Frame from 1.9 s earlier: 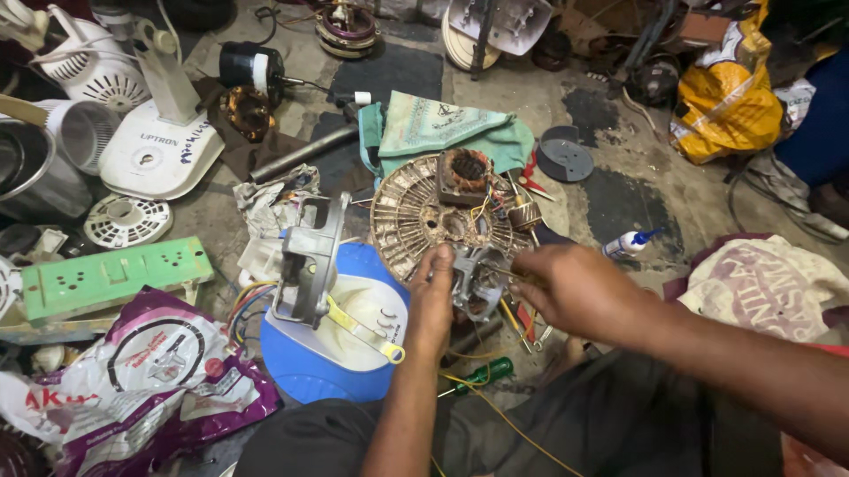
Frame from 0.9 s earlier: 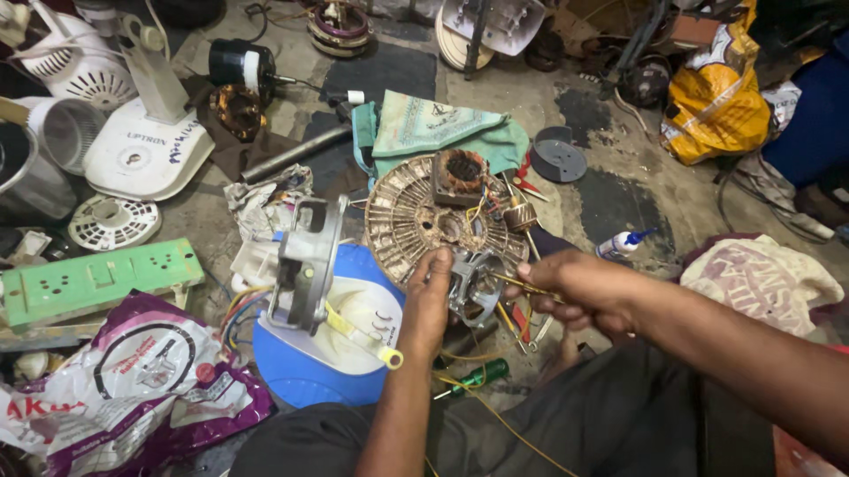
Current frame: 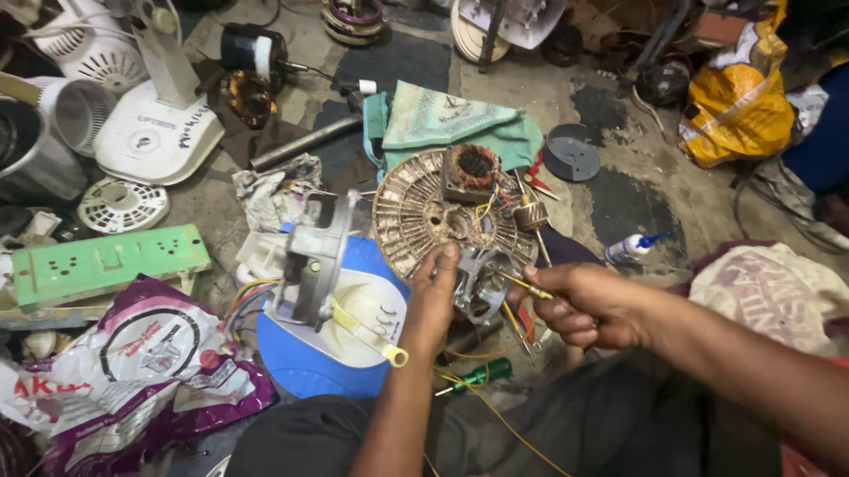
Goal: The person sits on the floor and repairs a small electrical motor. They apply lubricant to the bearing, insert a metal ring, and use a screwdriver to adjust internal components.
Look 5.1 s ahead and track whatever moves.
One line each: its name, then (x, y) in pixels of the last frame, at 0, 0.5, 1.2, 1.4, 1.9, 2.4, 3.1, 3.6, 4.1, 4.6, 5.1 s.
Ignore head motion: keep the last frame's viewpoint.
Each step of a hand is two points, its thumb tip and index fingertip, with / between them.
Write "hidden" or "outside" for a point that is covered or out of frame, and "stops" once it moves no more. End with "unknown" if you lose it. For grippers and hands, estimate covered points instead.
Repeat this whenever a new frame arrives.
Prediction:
gray metal motor end cover: (483, 284) (476, 284) (460, 266) (461, 266) (471, 269) (469, 264) (460, 274) (443, 252) (432, 269) (434, 260) (436, 259)
small yellow-handled screwdriver: (539, 293) (536, 294) (499, 303) (498, 304) (504, 301) (517, 305) (489, 310) (507, 380) (503, 387) stops
long yellow screwdriver with green handle: (512, 319) (512, 319) (512, 319) (512, 319) (512, 319) (512, 319) (512, 319) (512, 319) (512, 319) (518, 309) (597, 348)
left hand: (452, 247)/(457, 245) (438, 247)/(455, 248) (415, 240)/(454, 248) (416, 241)/(453, 247) (440, 242)/(446, 238) (436, 241)/(440, 235) (436, 246)/(441, 241) (400, 253)/(415, 237) (398, 249)/(427, 235) (398, 247)/(423, 233) (397, 252)/(415, 239)
right hand: (526, 274)/(518, 302) (528, 273)/(515, 302) (496, 315)/(482, 285) (495, 316)/(482, 286) (507, 301)/(497, 290) (504, 308)/(500, 295) (494, 306)/(491, 311) (515, 383)/(505, 379) (513, 318)/(520, 320) (514, 328)/(528, 300) (660, 349)/(645, 323)

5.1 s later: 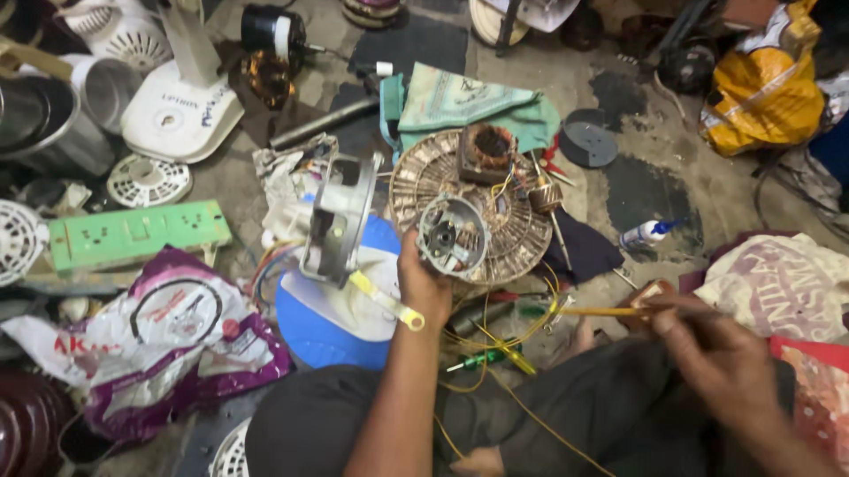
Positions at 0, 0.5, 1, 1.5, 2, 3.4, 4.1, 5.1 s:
gray metal motor end cover: (452, 237) (450, 240) (443, 234) (436, 237) (446, 238) (449, 242) (436, 245) (446, 243)
long yellow screwdriver with green handle: (613, 311) (701, 382) (608, 306) (576, 296) (585, 293) (600, 319) (601, 301) (595, 272)
left hand: (414, 228)/(432, 217) (410, 232)/(431, 218) (405, 211)/(425, 205) (399, 209)/(423, 207) (414, 213)/(425, 213) (420, 213)/(421, 202) (404, 219)/(430, 209) (408, 219)/(434, 209)
right hand: (675, 329)/(661, 303) (698, 281)/(691, 294) (704, 406)/(684, 367) (697, 354)/(673, 324) (703, 353)/(680, 325) (728, 354)/(689, 337) (717, 353)/(688, 334) (722, 337)/(690, 311)

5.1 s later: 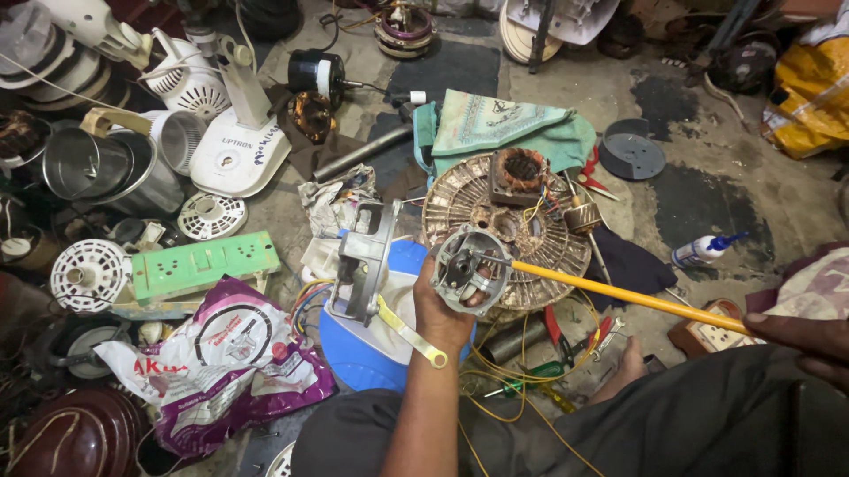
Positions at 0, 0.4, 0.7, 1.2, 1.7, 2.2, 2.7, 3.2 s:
long yellow screwdriver with green handle: (631, 297) (639, 298) (634, 298) (637, 296) (659, 291) (654, 317) (624, 322) (641, 324)
left hand: (433, 248)/(459, 237) (440, 248)/(461, 239) (439, 245)/(464, 238) (438, 244)/(463, 237) (452, 248)/(463, 242) (439, 249)/(452, 240) (439, 247)/(456, 239) (450, 247)/(459, 242)
right hand: (788, 368)/(748, 338) (809, 363)/(764, 327) (808, 358)/(766, 331) (797, 359)/(760, 338) (795, 353)/(761, 335) (820, 379)/(776, 346) (812, 385)/(765, 344) (821, 396)/(773, 363)

